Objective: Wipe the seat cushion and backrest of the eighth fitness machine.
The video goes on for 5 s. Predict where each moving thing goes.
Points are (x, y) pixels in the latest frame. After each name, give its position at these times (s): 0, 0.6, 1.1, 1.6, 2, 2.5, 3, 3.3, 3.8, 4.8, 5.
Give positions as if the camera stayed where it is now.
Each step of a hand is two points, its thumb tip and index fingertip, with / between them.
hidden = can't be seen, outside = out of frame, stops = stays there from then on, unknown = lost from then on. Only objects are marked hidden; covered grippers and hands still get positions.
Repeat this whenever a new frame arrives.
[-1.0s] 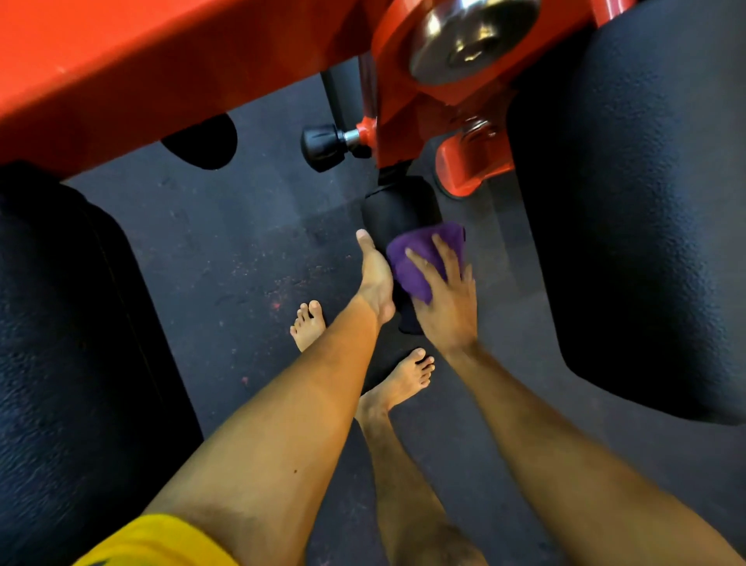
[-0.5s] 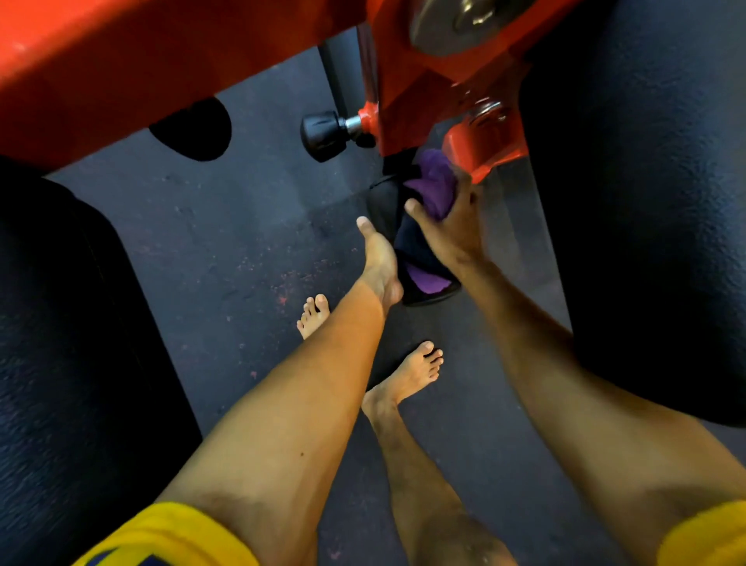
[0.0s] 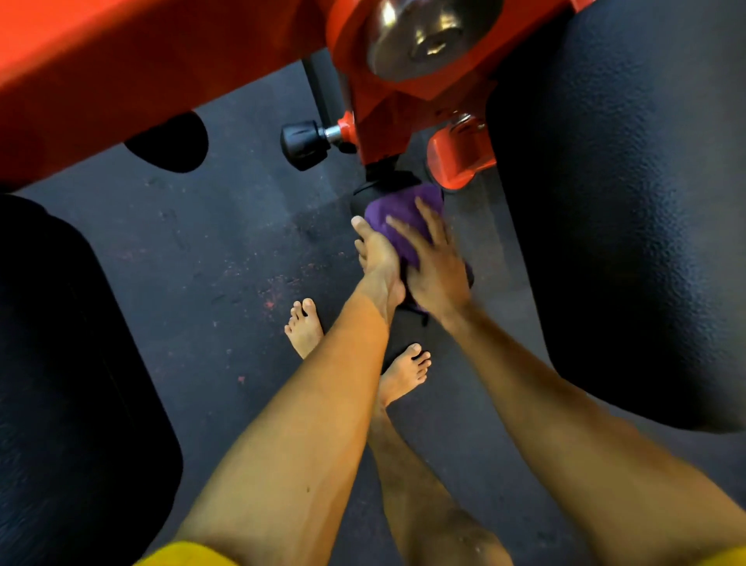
purple and black towel: (404, 222) (414, 241) (418, 293) (411, 277) (393, 198) (419, 256) (415, 293) (380, 203) (410, 243) (438, 330) (461, 413)
left hand: (358, 231)/(379, 246) (354, 223)/(383, 243) (335, 235)/(381, 248) (341, 227)/(389, 241) (369, 236)/(386, 244) (367, 240)/(388, 250) (343, 233)/(396, 242) (360, 236)/(385, 238) (368, 218)/(405, 242) (392, 351)/(401, 334) (397, 417)/(390, 431)
right hand: (408, 263)/(394, 219) (403, 285)/(397, 238) (433, 332)/(408, 285) (425, 328)/(401, 278) (402, 226)/(388, 183) (415, 291)/(401, 247) (423, 341)/(404, 289) (391, 236)/(378, 194) (406, 287)/(396, 244) (430, 381)/(445, 310) (458, 490)/(454, 424)

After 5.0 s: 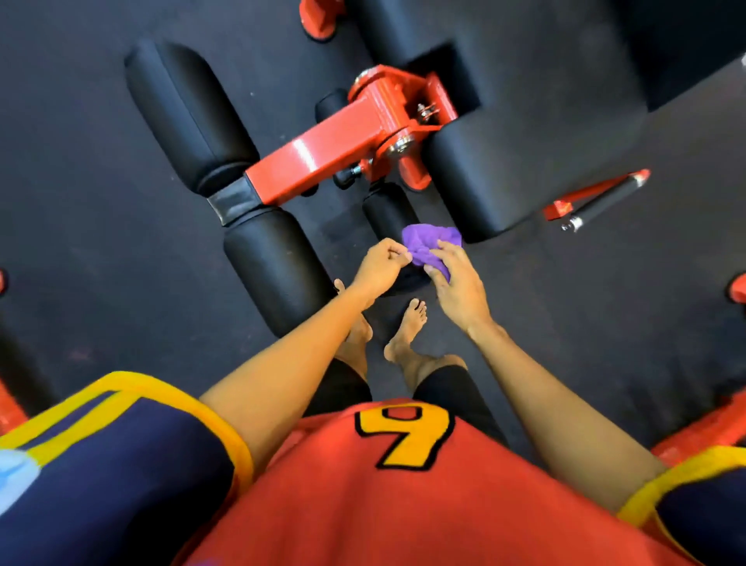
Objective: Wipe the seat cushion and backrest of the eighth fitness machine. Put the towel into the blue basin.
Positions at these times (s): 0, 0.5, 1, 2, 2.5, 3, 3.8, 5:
purple and black towel: (427, 247) (439, 275) (397, 358) (43, 561) outside outside outside outside
left hand: (409, 257)/(407, 258) (413, 253)/(419, 257) (357, 352)/(335, 358) outside outside outside outside outside
right hand: (430, 268)/(426, 253) (448, 306)/(447, 269) (429, 323)/(444, 319) (80, 529)/(39, 480) outside outside outside outside

